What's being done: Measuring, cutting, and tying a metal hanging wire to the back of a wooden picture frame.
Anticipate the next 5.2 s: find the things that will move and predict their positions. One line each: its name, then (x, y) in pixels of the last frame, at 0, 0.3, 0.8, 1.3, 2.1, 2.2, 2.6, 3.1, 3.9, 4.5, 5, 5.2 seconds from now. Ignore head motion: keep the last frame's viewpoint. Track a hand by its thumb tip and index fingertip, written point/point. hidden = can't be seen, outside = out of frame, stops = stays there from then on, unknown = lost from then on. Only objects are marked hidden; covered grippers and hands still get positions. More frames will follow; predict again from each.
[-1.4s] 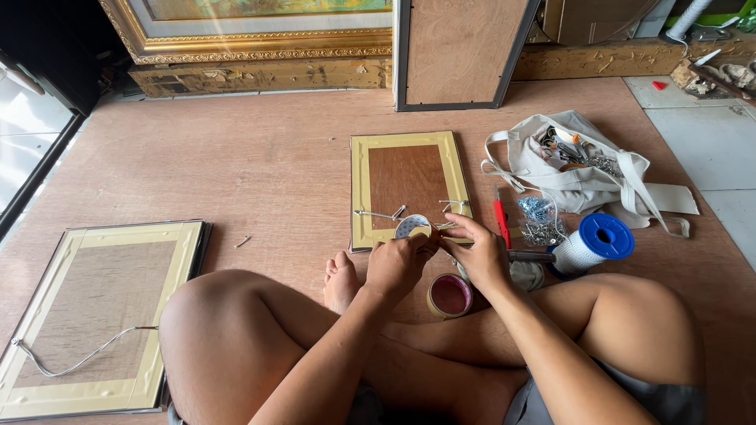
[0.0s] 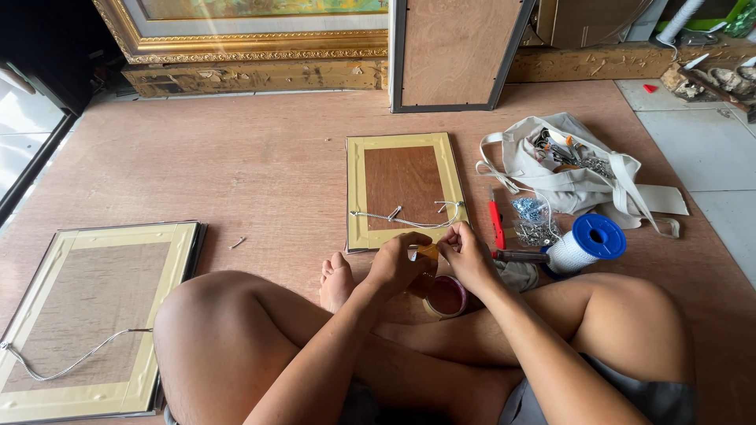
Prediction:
red utility knife: (496, 222) (493, 206) (477, 202) (447, 244) (443, 245) (443, 246) (461, 251) (495, 229) (505, 213) stops
small piece of brown tape: hidden hidden hidden hidden hidden hidden (415, 234) (440, 207) (476, 168) (450, 181) (447, 194) (447, 197)
silvery white hanging wire: (409, 222) (409, 222) (409, 222) (409, 222) (409, 222) (409, 222) (409, 222) (409, 222) (409, 222) (405, 136) (414, 137) (414, 136)
left hand: (429, 262)/(430, 242) (430, 253)/(425, 232) (429, 250)/(420, 226) (422, 251)/(417, 228) (420, 254)/(419, 231) (421, 255)/(419, 231) (417, 255)/(414, 229) (426, 260)/(429, 223) (438, 200)/(435, 180) (442, 205)/(440, 204) stops
right hand: (438, 245)/(443, 240) (488, 225)/(487, 218) (479, 222)/(487, 216) (452, 256)/(437, 235) (451, 259)/(434, 241) (450, 259)/(433, 242) (467, 261)/(452, 246) (490, 238)/(500, 231) (479, 165)/(481, 167) (451, 181)/(449, 182) (449, 198)/(448, 196) (447, 204)/(447, 195)

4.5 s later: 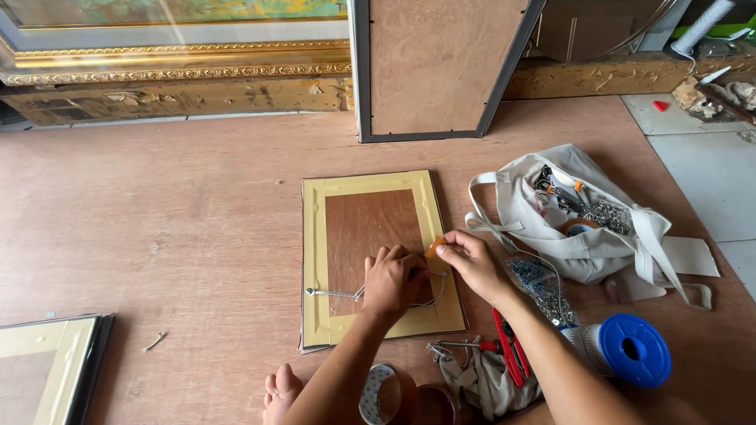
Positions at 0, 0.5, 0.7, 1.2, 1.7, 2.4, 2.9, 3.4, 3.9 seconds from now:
small piece of brown tape: (435, 248) (431, 263) stops
right hand: (435, 249)/(433, 248) (433, 269)/(433, 265) (432, 275)/(431, 264) (429, 275)/(426, 261) (432, 275)/(428, 268) (434, 269)/(429, 269) (432, 271)/(431, 274) (434, 270)/(433, 272) (436, 269)/(434, 265)

